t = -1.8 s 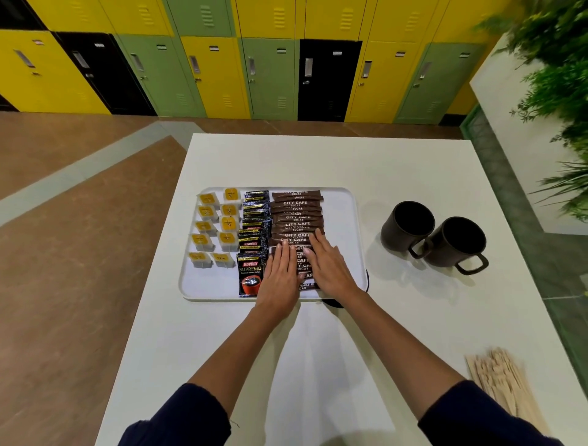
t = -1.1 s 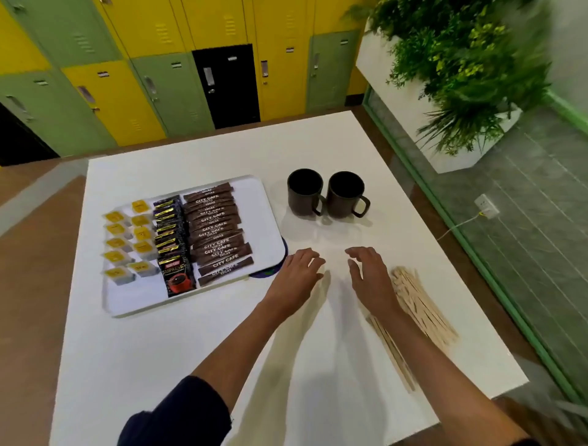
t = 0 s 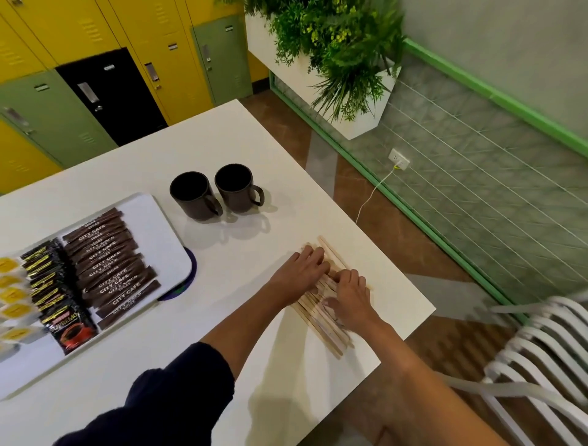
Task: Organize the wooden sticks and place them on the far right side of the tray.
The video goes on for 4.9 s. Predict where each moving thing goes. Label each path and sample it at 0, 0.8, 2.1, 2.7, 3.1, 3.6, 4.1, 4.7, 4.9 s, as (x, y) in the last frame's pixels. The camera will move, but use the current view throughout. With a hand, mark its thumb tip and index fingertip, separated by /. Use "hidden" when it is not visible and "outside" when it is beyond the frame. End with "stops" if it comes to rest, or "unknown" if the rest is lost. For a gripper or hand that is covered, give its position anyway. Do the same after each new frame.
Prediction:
bundle of wooden stir sticks: (331, 282) (328, 273) (210, 275) (185, 260) (172, 254) (158, 255) (137, 251) (150, 245) (155, 252)
left hand: (318, 282)/(325, 261) (315, 270)/(317, 251) (163, 244)/(135, 231) (186, 273)/(204, 262) (179, 268)/(184, 267) (169, 263)/(175, 260) (146, 265)/(149, 260) (155, 285)/(149, 287) (160, 295)/(152, 293)
right hand: (322, 297)/(334, 275) (323, 279)/(330, 273) (196, 264)/(202, 266) (153, 254)/(162, 262) (137, 240)/(147, 196) (121, 235)/(127, 216) (115, 251)/(123, 255) (138, 243)/(149, 242) (139, 252)/(153, 245)

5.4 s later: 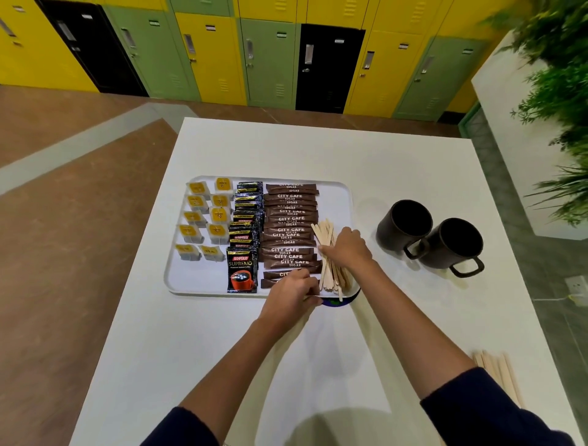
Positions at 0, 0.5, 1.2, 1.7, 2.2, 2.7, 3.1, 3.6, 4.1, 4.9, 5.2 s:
bundle of wooden stir sticks: hidden hidden hidden hidden hidden hidden hidden hidden hidden (496, 415) (484, 412)
left hand: (322, 296)/(317, 290) (322, 269)/(317, 271) (322, 255)/(325, 229) (318, 257)/(328, 242) (323, 256)/(328, 239) (325, 250)/(330, 234) (325, 258)/(329, 237) (324, 259)/(328, 237) (349, 257)/(355, 242) (469, 400)/(520, 382) (470, 398)/(505, 382)
right hand: (320, 245)/(343, 233) (325, 242)/(340, 234) (332, 256)/(335, 235) (332, 283)/(338, 248) (337, 272)/(336, 261) (339, 244)/(337, 228) (329, 305)/(337, 241) (329, 289)/(335, 246) (365, 282)/(366, 266) (480, 431)/(520, 407) (473, 425)/(504, 406)

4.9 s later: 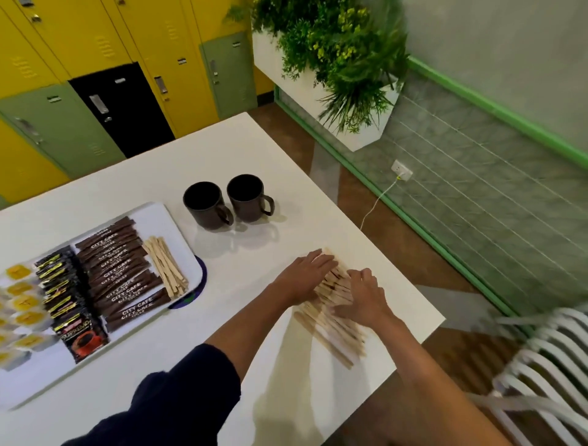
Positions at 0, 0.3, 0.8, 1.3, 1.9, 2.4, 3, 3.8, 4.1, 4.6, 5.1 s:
bundle of wooden stir sticks: (334, 290) (331, 294) (329, 289) (321, 280) (243, 285) (208, 290) (174, 257) (179, 246) (176, 245) (174, 248) (174, 257)
left hand: (315, 293)/(335, 257) (319, 292)/(332, 264) (316, 275)/(324, 263) (300, 261)/(311, 254) (227, 245)/(233, 249) (175, 248)/(190, 248) (178, 274)/(191, 261) (124, 228)/(133, 229) (148, 220)/(147, 218) (160, 223)/(159, 219) (163, 228)/(161, 215)
right hand: (329, 308)/(348, 273) (326, 307)/(341, 280) (328, 296)/(338, 284) (319, 283)/(326, 282) (239, 299)/(247, 302) (192, 297)/(197, 302) (148, 259)/(152, 263) (166, 245)/(181, 243) (172, 250)/(182, 247) (169, 253)/(176, 242) (178, 255)/(179, 244)

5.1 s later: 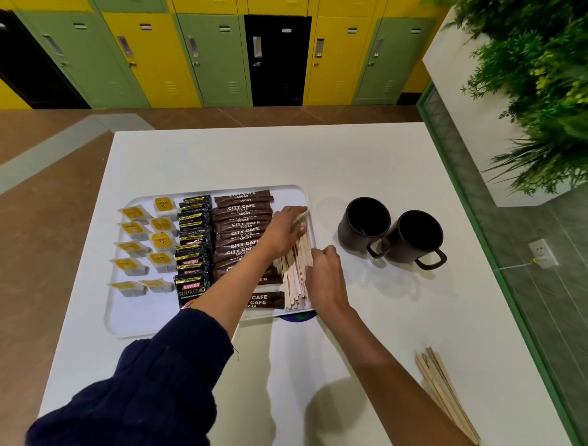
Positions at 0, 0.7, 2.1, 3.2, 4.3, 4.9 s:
bundle of wooden stir sticks: (446, 394) (446, 394) (446, 394) (441, 410) (427, 406) (426, 404)
left hand: (304, 225)/(305, 208) (301, 224)/(304, 219) (418, 411)/(434, 343) (410, 401)/(444, 356) (419, 391)/(423, 368) (371, 399)/(389, 383)
right hand: (309, 264)/(312, 250) (316, 266)/(315, 259) (448, 421)/(479, 386) outside/(492, 435) (437, 432)/(456, 412) (440, 429)/(452, 405)

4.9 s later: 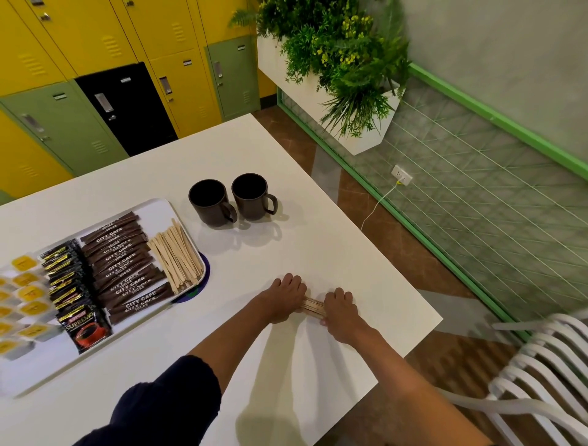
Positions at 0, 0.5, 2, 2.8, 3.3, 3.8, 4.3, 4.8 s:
bundle of wooden stir sticks: (314, 307) (311, 309) (212, 294) (175, 276) (173, 257) (173, 250) stops
left hand: (273, 326)/(280, 307) (277, 304)/(286, 300) (185, 251)/(201, 250) (150, 248)/(153, 240) (150, 235)/(152, 232) (151, 222)/(152, 221) (154, 246)/(148, 243) (162, 248)/(150, 240)
right hand: (323, 316)/(328, 296) (335, 316)/(322, 295) (201, 304)/(207, 308) (166, 305)/(173, 304) (166, 286)/(186, 272) (170, 261)/(177, 256) (175, 254)/(183, 248) (170, 255)/(184, 243)

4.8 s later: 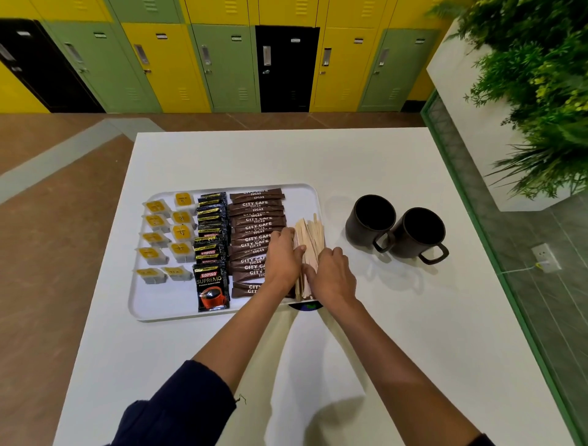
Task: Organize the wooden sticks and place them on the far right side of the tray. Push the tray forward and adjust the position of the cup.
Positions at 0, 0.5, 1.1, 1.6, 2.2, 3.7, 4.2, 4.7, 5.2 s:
white serving tray: (230, 250) (230, 250) (230, 250) (230, 250) (230, 250) (230, 244) (219, 215) (210, 187) (209, 177)
left hand: (302, 245)/(292, 230) (304, 252)/(294, 230) (305, 251)/(293, 233) (303, 251)/(294, 238) (291, 249)/(288, 241) (144, 316)/(133, 309) (135, 278)/(131, 270) (130, 242)/(126, 235) (131, 227)/(124, 226)
right hand: (309, 258)/(324, 250) (321, 252)/(320, 242) (322, 254)/(322, 242) (323, 254)/(326, 242) (334, 260)/(332, 253) (325, 290)/(330, 280) (300, 255)/(314, 248) (296, 227)/(300, 218) (295, 215)/(299, 209)

